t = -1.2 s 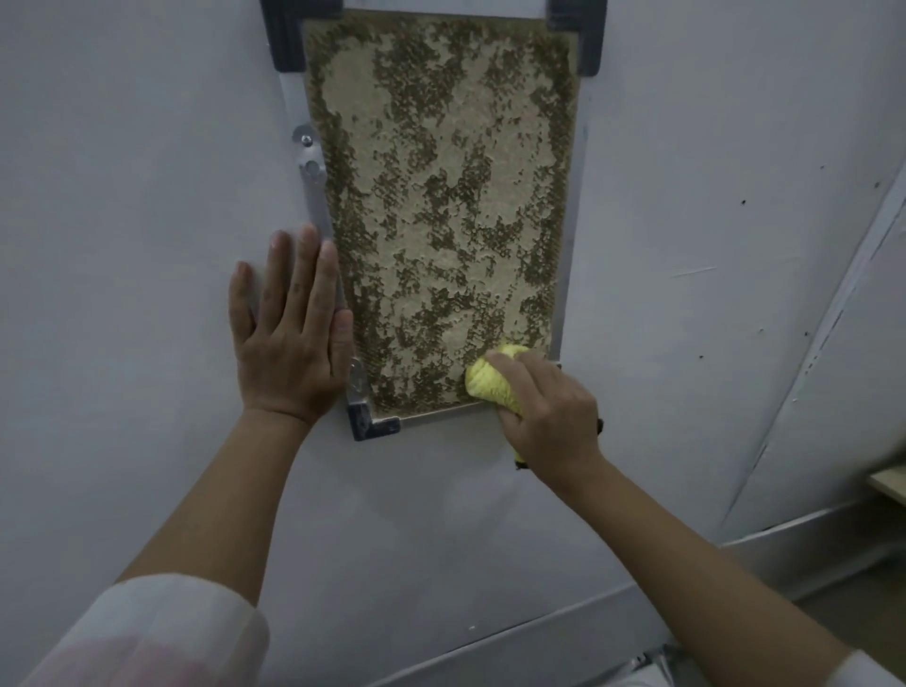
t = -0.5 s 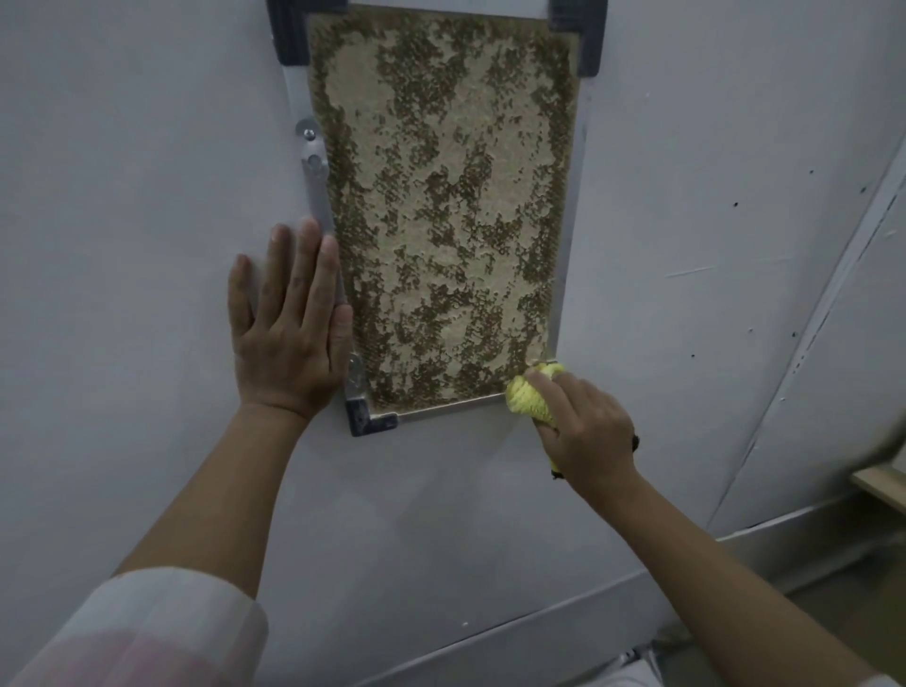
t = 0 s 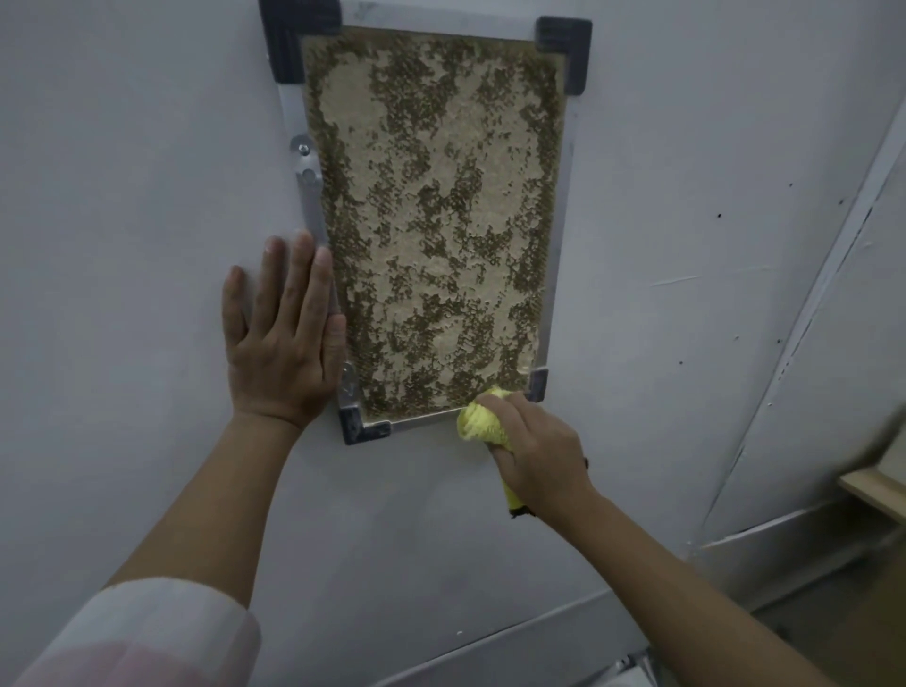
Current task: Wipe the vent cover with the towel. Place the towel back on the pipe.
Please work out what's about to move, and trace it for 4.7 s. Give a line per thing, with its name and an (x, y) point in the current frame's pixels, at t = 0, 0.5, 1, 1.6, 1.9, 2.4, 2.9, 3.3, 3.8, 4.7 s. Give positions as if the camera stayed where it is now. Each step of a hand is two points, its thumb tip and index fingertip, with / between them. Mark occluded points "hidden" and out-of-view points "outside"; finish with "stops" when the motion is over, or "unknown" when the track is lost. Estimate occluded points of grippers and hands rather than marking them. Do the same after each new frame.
yellow towel with black trim: (490, 428) (516, 423) (574, 395) (557, 404) (544, 436) (484, 457) (426, 430) (358, 438) (346, 448) (421, 448)
left hand: (329, 300)/(307, 238) (327, 301)/(305, 238) (329, 300)/(307, 238) (329, 302)/(307, 239) (329, 300)/(305, 235) (330, 301)/(307, 237) (331, 301)/(307, 237) (332, 301)/(311, 239) (332, 304)/(312, 242) (325, 428)/(330, 400)
right hand: (489, 443)/(487, 402) (507, 428)/(508, 391) (566, 385)/(577, 361) (551, 401)/(565, 374) (539, 440)/(555, 412) (489, 458)/(487, 428) (425, 430)/(425, 402) (364, 428)/(355, 406) (354, 429)/(340, 427) (403, 468)/(410, 397)

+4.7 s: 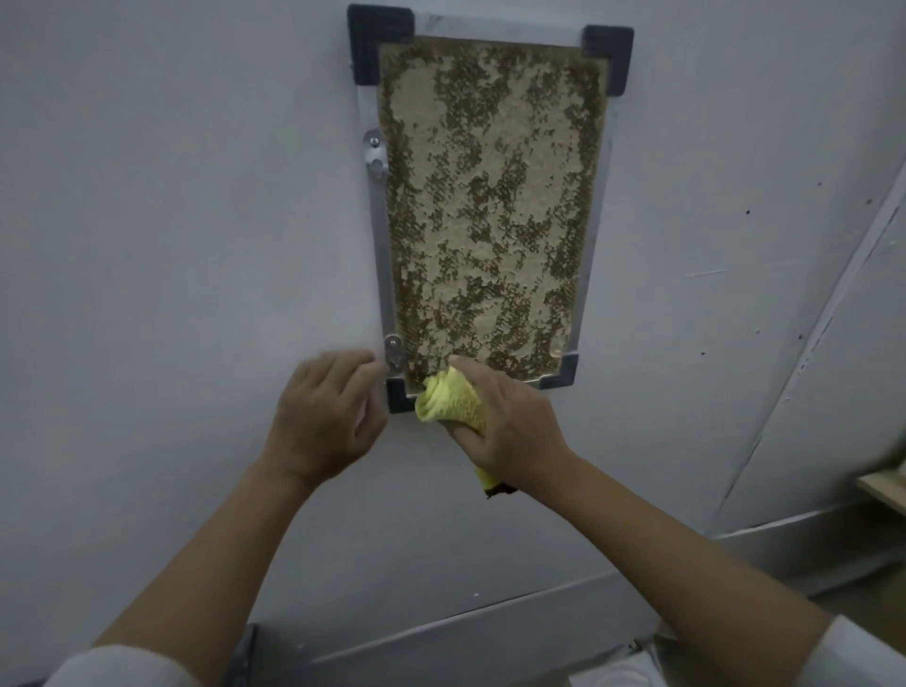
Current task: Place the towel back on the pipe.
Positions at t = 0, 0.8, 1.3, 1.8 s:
yellow towel with black trim: (456, 407) (290, 615) outside outside
left hand: (376, 383)/(380, 360) (262, 562)/(242, 590) outside outside/(103, 676)
right hand: (439, 423)/(448, 362) (282, 522)/(247, 566) outside/(231, 664) (200, 668)/(222, 636)

